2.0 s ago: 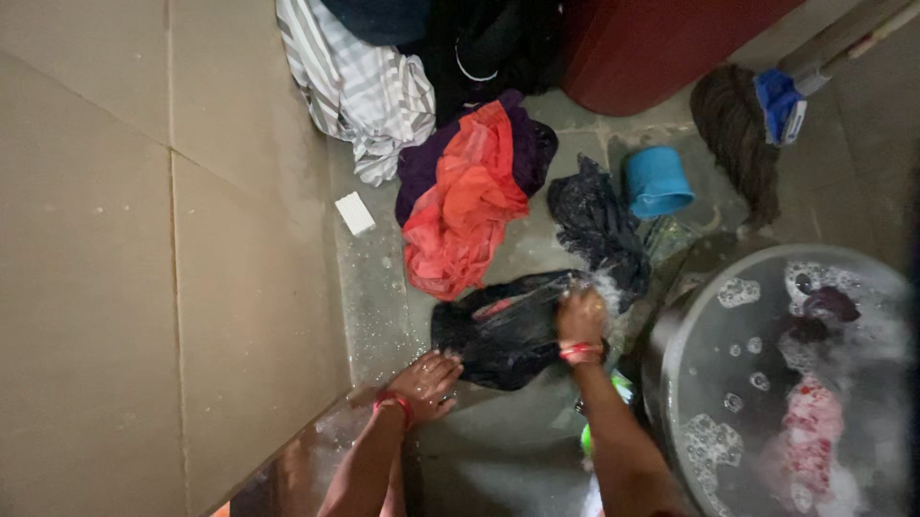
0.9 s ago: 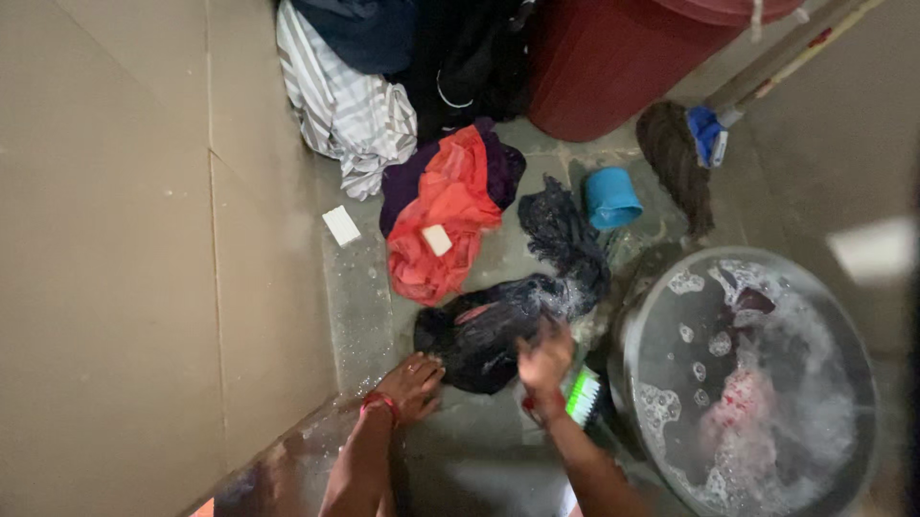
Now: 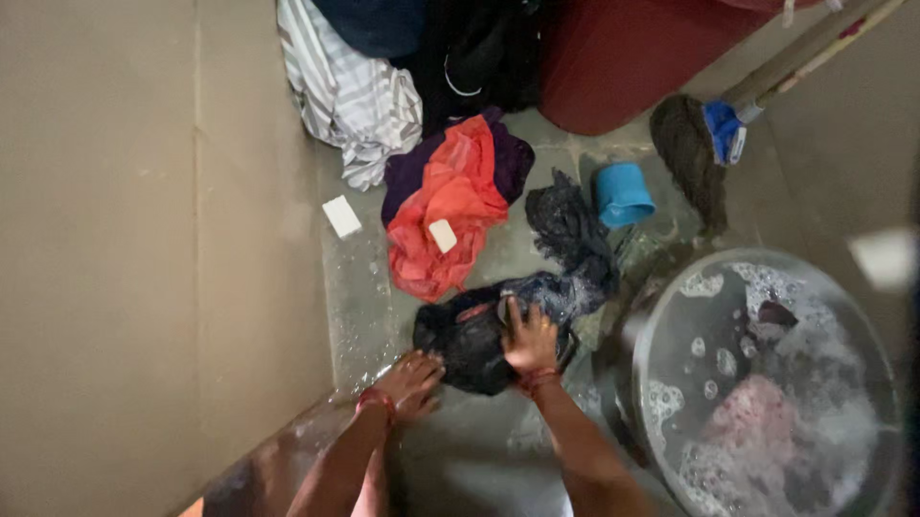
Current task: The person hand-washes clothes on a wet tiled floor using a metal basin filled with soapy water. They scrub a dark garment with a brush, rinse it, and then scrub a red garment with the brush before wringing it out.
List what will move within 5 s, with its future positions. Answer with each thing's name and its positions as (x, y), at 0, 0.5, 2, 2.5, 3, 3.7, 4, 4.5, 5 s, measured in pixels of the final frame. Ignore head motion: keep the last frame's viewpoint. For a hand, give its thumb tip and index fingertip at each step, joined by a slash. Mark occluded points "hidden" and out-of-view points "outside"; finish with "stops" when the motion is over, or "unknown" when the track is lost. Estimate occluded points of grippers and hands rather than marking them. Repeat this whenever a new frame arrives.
small black garment: (482, 337) (482, 319) (524, 380) (508, 342) (485, 348) (484, 335) (471, 349) (469, 346) (477, 351)
green-bristled scrub brush: (512, 316) (440, 353) (573, 349) (660, 369) (525, 357) (506, 329) (505, 319) (493, 389) (536, 310)
left hand: (434, 403)/(439, 369) (423, 405)/(440, 393) (483, 343)/(484, 318) (457, 381)/(469, 374) (486, 368)/(501, 351) (455, 408)/(465, 374) (427, 424)/(443, 385) (427, 431)/(442, 379) (428, 435)/(439, 389)
right hand: (505, 334)/(512, 298) (442, 354)/(450, 345) (562, 353)/(593, 292) (640, 379)/(645, 358) (516, 348)/(528, 321) (489, 332)/(490, 305) (487, 321)/(489, 287) (476, 411)/(478, 376) (517, 318)/(521, 292)

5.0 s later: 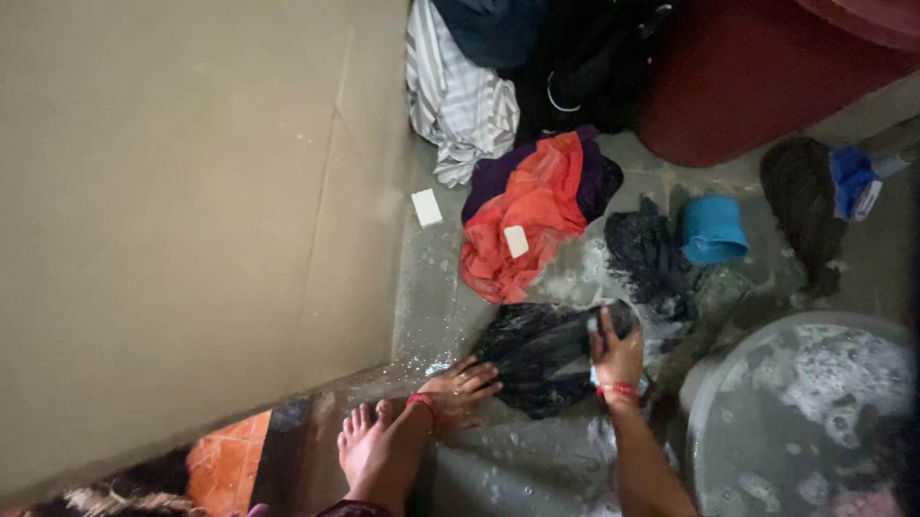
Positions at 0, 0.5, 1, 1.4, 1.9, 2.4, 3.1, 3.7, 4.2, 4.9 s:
small black garment: (546, 356) (531, 351) (524, 358) (519, 392) (627, 406) (598, 365) (803, 376) (914, 427) stops
long dark grey garment: (650, 258) (650, 258) (650, 258) (650, 258) (650, 258) (650, 258) (650, 258) (650, 258) (643, 237) (553, 331)
green-bristled scrub brush: (612, 330) (556, 332) (571, 344) (591, 418) hidden hidden (621, 464) stops
rounded white soap bar: (516, 241) (516, 241) (516, 241) (516, 241) (516, 241) (516, 241) (516, 241) (516, 241) (520, 221) (466, 222)
red-orange garment: (523, 217) (523, 217) (523, 217) (523, 217) (523, 217) (523, 217) (523, 217) (523, 217) (523, 217) (521, 195)
left hand: (482, 424)/(501, 383) (485, 420)/(498, 380) (491, 422)/(507, 377) (518, 403)/(528, 367) (609, 419)/(629, 382) (611, 360)/(596, 315) (627, 337)/(624, 314) (510, 430)/(510, 351) (530, 237)/(521, 230) (470, 227)/(453, 194)
right hand: (593, 334)/(603, 309) (542, 335)/(544, 317) (558, 360)/(565, 328) (581, 411)/(609, 378) (565, 414)/(587, 372) (617, 356)/(620, 335) (828, 391)/(796, 374) (820, 311)/(813, 304) (629, 287)/(655, 262) (518, 390)/(538, 368)

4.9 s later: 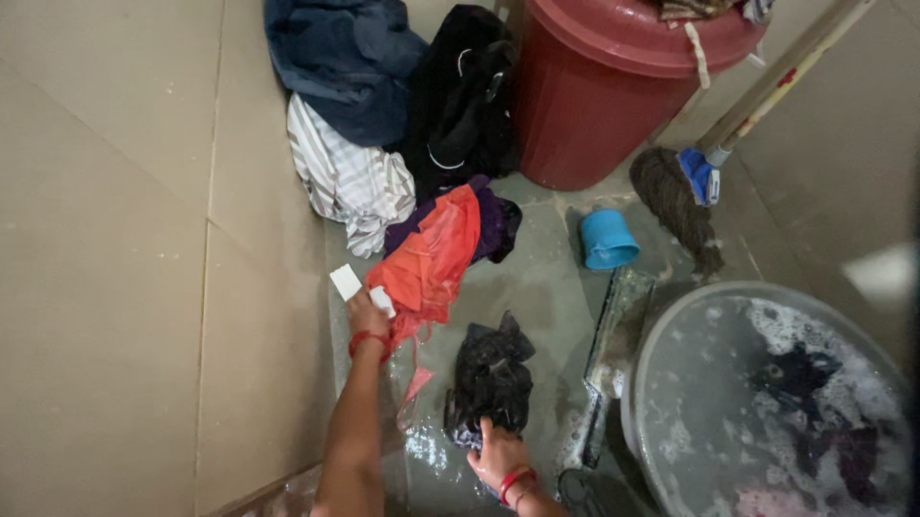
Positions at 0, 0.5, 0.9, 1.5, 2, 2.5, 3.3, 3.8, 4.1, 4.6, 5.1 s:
long dark grey garment: (490, 381) (492, 381) (486, 389) (493, 441) (501, 408) (481, 392) (472, 417) (473, 424) (465, 453) (491, 440) (527, 330)
rounded white soap bar: (381, 300) (376, 297) (403, 331) (449, 390) (453, 371) hidden hidden hidden hidden hidden hidden
left hand: (387, 303)/(364, 277) (381, 304)/(368, 294) (471, 396)/(469, 386) (442, 393)/(439, 386) (465, 376)/(456, 354) (467, 402)/(464, 385) (399, 365)/(384, 373) (432, 384)/(430, 379) (432, 394)/(439, 381) (440, 391)/(425, 369) (552, 412)/(539, 392)
right hand: (471, 449)/(485, 421) (473, 445)/(486, 416) (472, 455)/(481, 415) (527, 422)/(524, 403) (508, 420)/(501, 397) (521, 442)/(511, 415) (497, 476)/(499, 470) (517, 397)/(517, 380) (497, 466)/(500, 444) (561, 418)/(576, 407) (688, 314)/(698, 305)

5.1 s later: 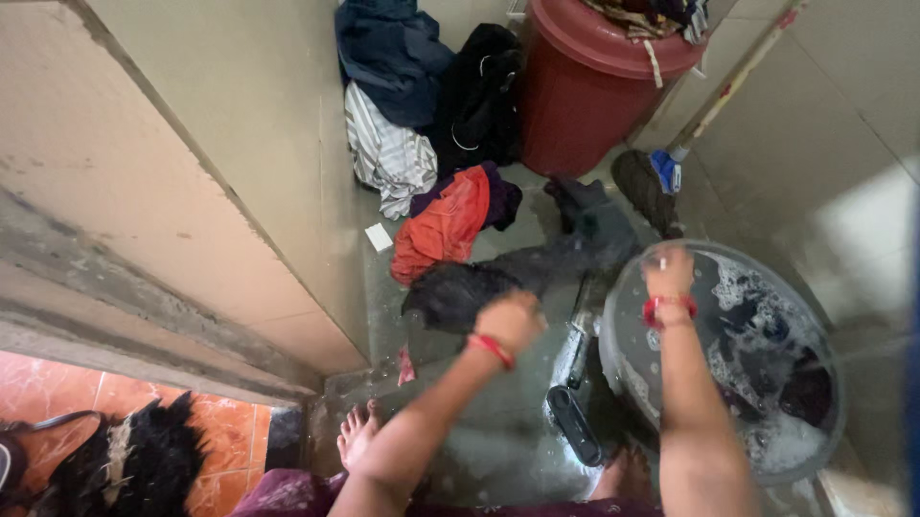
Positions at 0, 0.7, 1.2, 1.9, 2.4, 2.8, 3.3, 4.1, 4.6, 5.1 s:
long dark grey garment: (525, 266) (503, 287) (510, 300) (511, 305) (508, 302) (512, 307) (509, 308) (488, 290) (463, 280) (456, 291)
left hand: (541, 319)/(532, 306) (509, 361)/(511, 350) (440, 357)/(439, 333) (431, 372)/(426, 367) (425, 367)/(415, 365) (424, 369)/(416, 363) (423, 369)/(415, 365) (453, 309)/(453, 285) (467, 311)/(469, 305) (501, 337)/(496, 302)
right hand: (651, 255)/(658, 247) (513, 319)/(510, 320) (530, 299)/(531, 299) (447, 346)/(445, 334) (453, 329)/(448, 316) (432, 352)/(429, 329) (447, 347)/(442, 326) (534, 331)/(539, 310) (530, 325)/(534, 315) (528, 328)/(534, 318)

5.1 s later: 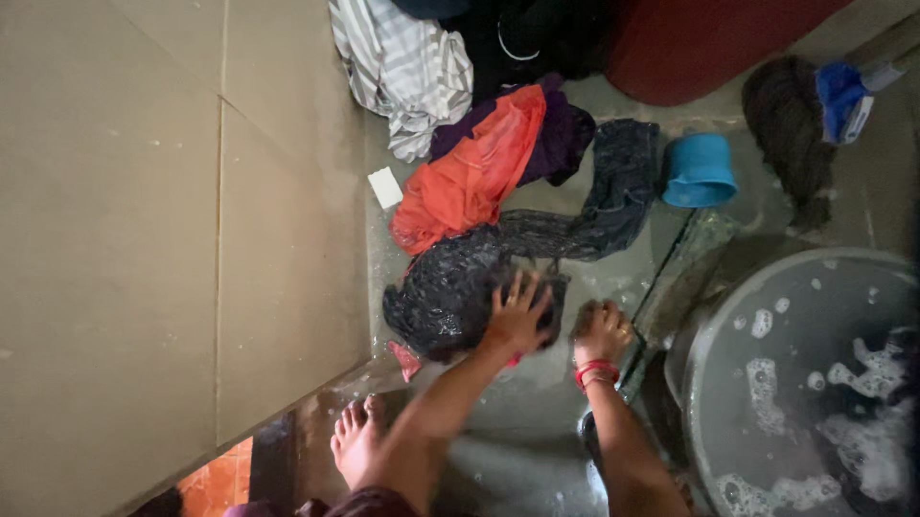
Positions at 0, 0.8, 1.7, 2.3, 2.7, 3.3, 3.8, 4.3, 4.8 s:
long dark grey garment: (496, 266) (526, 270) (544, 291) (552, 294) (521, 290) (525, 301) (549, 283) (556, 295) (527, 328)
rounded white soap bar: hidden hidden (510, 314) (563, 305) (590, 329) (579, 334) (584, 336) (591, 336) (595, 301)
left hand: (550, 335)/(549, 287) (482, 390)/(473, 383) (491, 348)/(488, 342) (504, 366)/(508, 348) (516, 347)/(520, 326) (521, 285)/(504, 267) (686, 279)/(688, 260) (500, 346)/(500, 312) (501, 376)/(504, 356)
right hand: (586, 317)/(595, 305) (506, 333)/(506, 321) (506, 326)/(508, 311) (547, 313)/(557, 301) (570, 335)/(578, 322) (569, 343)/(578, 329) (571, 341)/(580, 328) (571, 341)/(582, 331) (558, 305)/(558, 293)

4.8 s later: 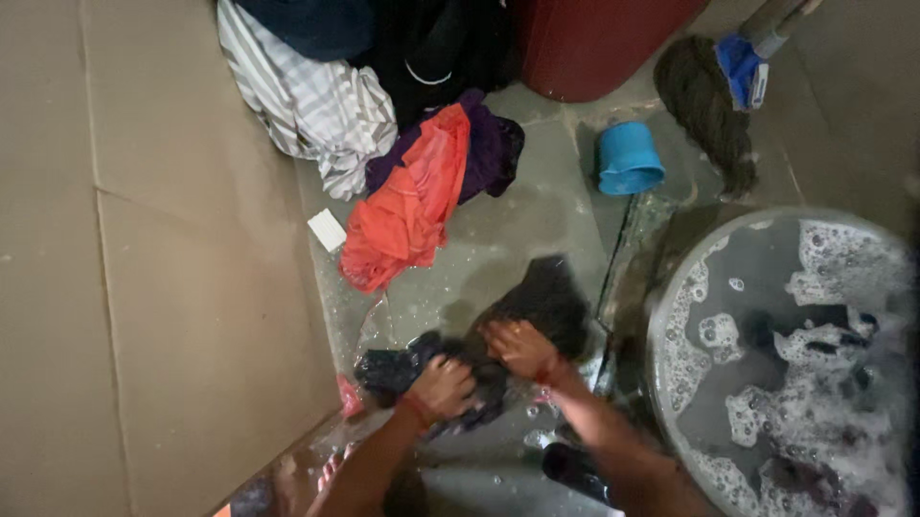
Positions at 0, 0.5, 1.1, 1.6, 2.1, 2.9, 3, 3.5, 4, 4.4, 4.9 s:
long dark grey garment: (489, 352) (471, 363) (466, 359) (461, 368) (480, 362) (543, 268) (545, 257) (535, 263) (526, 276) (529, 278) (505, 292)
rounded white soap bar: (550, 312) (548, 279) (558, 284) hidden hidden hidden hidden hidden hidden hidden hidden
left hand: (469, 407)/(469, 385) (473, 411)/(460, 400) (474, 408)/(462, 393) (433, 379)/(414, 344) (446, 365)/(437, 343) (509, 369)/(503, 329) (506, 361)/(507, 325) (483, 403)/(492, 384) (435, 424)/(428, 419) (489, 380)/(501, 351) (478, 384)/(482, 346)
right hand: (515, 323)/(514, 311) (527, 305)/(526, 295) (524, 317)/(523, 299) (508, 324)/(488, 300) (520, 312)/(516, 307) (573, 342)/(558, 333) (501, 349)/(500, 343) (504, 343)/(504, 327) (470, 359)/(467, 353) (536, 305)/(541, 294) (539, 333)/(544, 318)

